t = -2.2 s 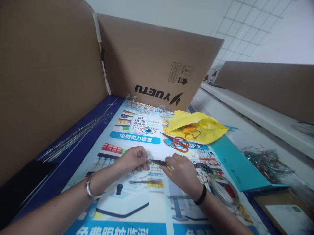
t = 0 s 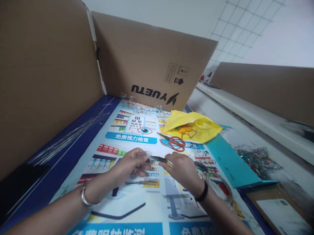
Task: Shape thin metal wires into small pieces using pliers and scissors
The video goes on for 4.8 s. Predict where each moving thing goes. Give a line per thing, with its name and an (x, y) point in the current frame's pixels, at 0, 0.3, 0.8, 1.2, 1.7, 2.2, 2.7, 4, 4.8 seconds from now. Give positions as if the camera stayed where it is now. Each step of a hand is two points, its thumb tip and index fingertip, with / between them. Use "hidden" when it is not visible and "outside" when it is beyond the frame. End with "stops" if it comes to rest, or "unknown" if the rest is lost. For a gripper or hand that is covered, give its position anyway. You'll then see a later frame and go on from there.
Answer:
bent thin silver wire piece: (148, 161) (149, 160) (150, 161) (149, 160) (148, 161) (147, 162) (147, 161) (143, 163) (141, 167)
left hand: (149, 155)/(147, 157) (151, 157)/(151, 158) (149, 155)/(150, 157) (145, 153)/(148, 155) (147, 154)/(147, 156) (147, 155)/(147, 156) (146, 154)/(144, 155) (142, 156)/(144, 153) (146, 163)/(145, 159)
right hand: (161, 162)/(168, 162) (162, 162)/(168, 161) (161, 162)/(167, 162) (160, 163)/(165, 164) (162, 164)/(166, 167) (164, 163)/(170, 164) (161, 164)/(167, 164) (159, 165)/(163, 165) (157, 167)/(163, 167)

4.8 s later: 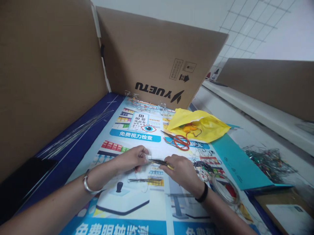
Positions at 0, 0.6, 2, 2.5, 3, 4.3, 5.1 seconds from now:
needle-nose pliers with yellow and black handles: (164, 163) (170, 160) (164, 150) (163, 149) (161, 150) (162, 154) (159, 154)
bent thin silver wire piece: (145, 164) (150, 163) (146, 151) (146, 151) (144, 156) (141, 160) (140, 163)
left hand: (150, 161)/(149, 157) (151, 157)/(152, 155) (143, 143)/(146, 147) (145, 151)/(145, 143) (147, 152)/(145, 145) (147, 152)/(146, 148) (143, 153)/(144, 151)
right hand: (161, 166)/(167, 165) (169, 162)/(176, 161) (164, 152)/(169, 149) (162, 150)/(168, 148) (161, 152)/(167, 151) (159, 155)/(165, 155) (156, 156)/(161, 154)

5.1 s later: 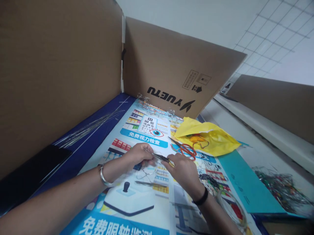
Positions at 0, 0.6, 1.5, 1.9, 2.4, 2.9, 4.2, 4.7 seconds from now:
needle-nose pliers with yellow and black handles: (167, 160) (166, 159) (166, 160) (166, 160) (166, 161) (168, 158) (170, 157) (170, 153)
bent thin silver wire piece: (148, 166) (148, 163) (148, 162) (149, 163) (150, 162) (152, 159) (156, 155) (154, 151)
left hand: (153, 157)/(153, 154) (153, 154)/(151, 151) (153, 155)/(151, 152) (154, 155)/(151, 152) (154, 154)/(151, 152) (156, 152)/(151, 150) (159, 149)/(152, 150) (154, 143)/(147, 144)
right hand: (164, 161)/(169, 161) (166, 161)/(171, 158) (166, 162)/(171, 158) (166, 161)/(170, 159) (165, 162)/(170, 161) (168, 160)/(173, 158) (170, 158)/(175, 157) (175, 152)/(176, 150)

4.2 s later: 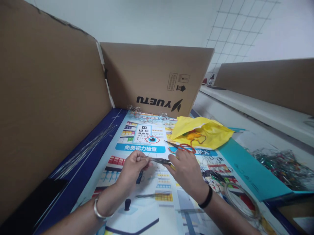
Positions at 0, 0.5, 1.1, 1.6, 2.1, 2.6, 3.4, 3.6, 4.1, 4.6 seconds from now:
needle-nose pliers with yellow and black handles: (166, 162) (164, 158) (161, 158) (163, 160) (166, 161) (165, 162) (165, 164) (166, 164) (169, 167) (168, 166)
left hand: (151, 157)/(145, 160) (145, 153)/(140, 155) (147, 155)/(143, 157) (148, 156)/(144, 157) (151, 157)/(148, 159) (150, 158)/(146, 160) (151, 160)/(146, 160) (151, 160)/(147, 159) (153, 161)/(149, 156) (153, 164)/(150, 157)
right hand: (166, 163)/(171, 161) (168, 157)/(169, 153) (164, 158)/(167, 153) (165, 160)/(167, 153) (165, 162)/(170, 160) (169, 161)/(169, 153) (171, 161)/(168, 157) (168, 165)/(169, 160) (168, 170)/(171, 171) (166, 169)/(169, 165)

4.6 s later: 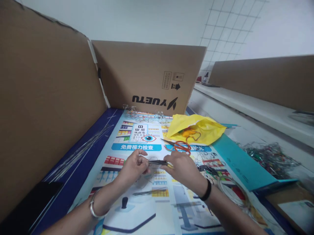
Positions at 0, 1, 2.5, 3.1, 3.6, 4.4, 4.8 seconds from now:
right hand: (162, 166)/(165, 162) (159, 168)/(164, 169) (163, 166)/(165, 163) (168, 162)/(170, 161) (168, 162)/(169, 162) (168, 165)/(167, 164) (166, 165)/(170, 165)

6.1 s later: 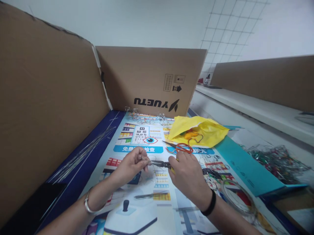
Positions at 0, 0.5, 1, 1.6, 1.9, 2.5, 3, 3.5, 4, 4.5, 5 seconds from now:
needle-nose pliers with yellow and black handles: (167, 164) (165, 166) (165, 169) (166, 168) (166, 167) (165, 168) (160, 174) (153, 177) (151, 178) (156, 179) (161, 172)
bent thin silver wire piece: (150, 166) (149, 167) (150, 170) (150, 170) (149, 169) (148, 170) (133, 150) (121, 142) (129, 152) (133, 160) (142, 173)
left hand: (150, 159)/(146, 159) (150, 162)/(148, 161) (152, 166)/(148, 165) (151, 165)/(148, 164) (150, 163)/(149, 160) (149, 157)/(151, 163) (128, 137)/(132, 139) (116, 130)/(120, 134) (127, 141)/(130, 146) (131, 145)/(132, 151) (141, 158)/(143, 159)
right hand: (172, 166)/(172, 165) (172, 166)/(172, 167) (170, 167)/(171, 168) (169, 169)/(170, 168) (169, 169)/(170, 169) (168, 170)/(169, 169) (156, 177)/(164, 175) (149, 180)/(157, 176) (150, 180)/(157, 178) (155, 182)/(161, 177) (159, 177)/(165, 168)

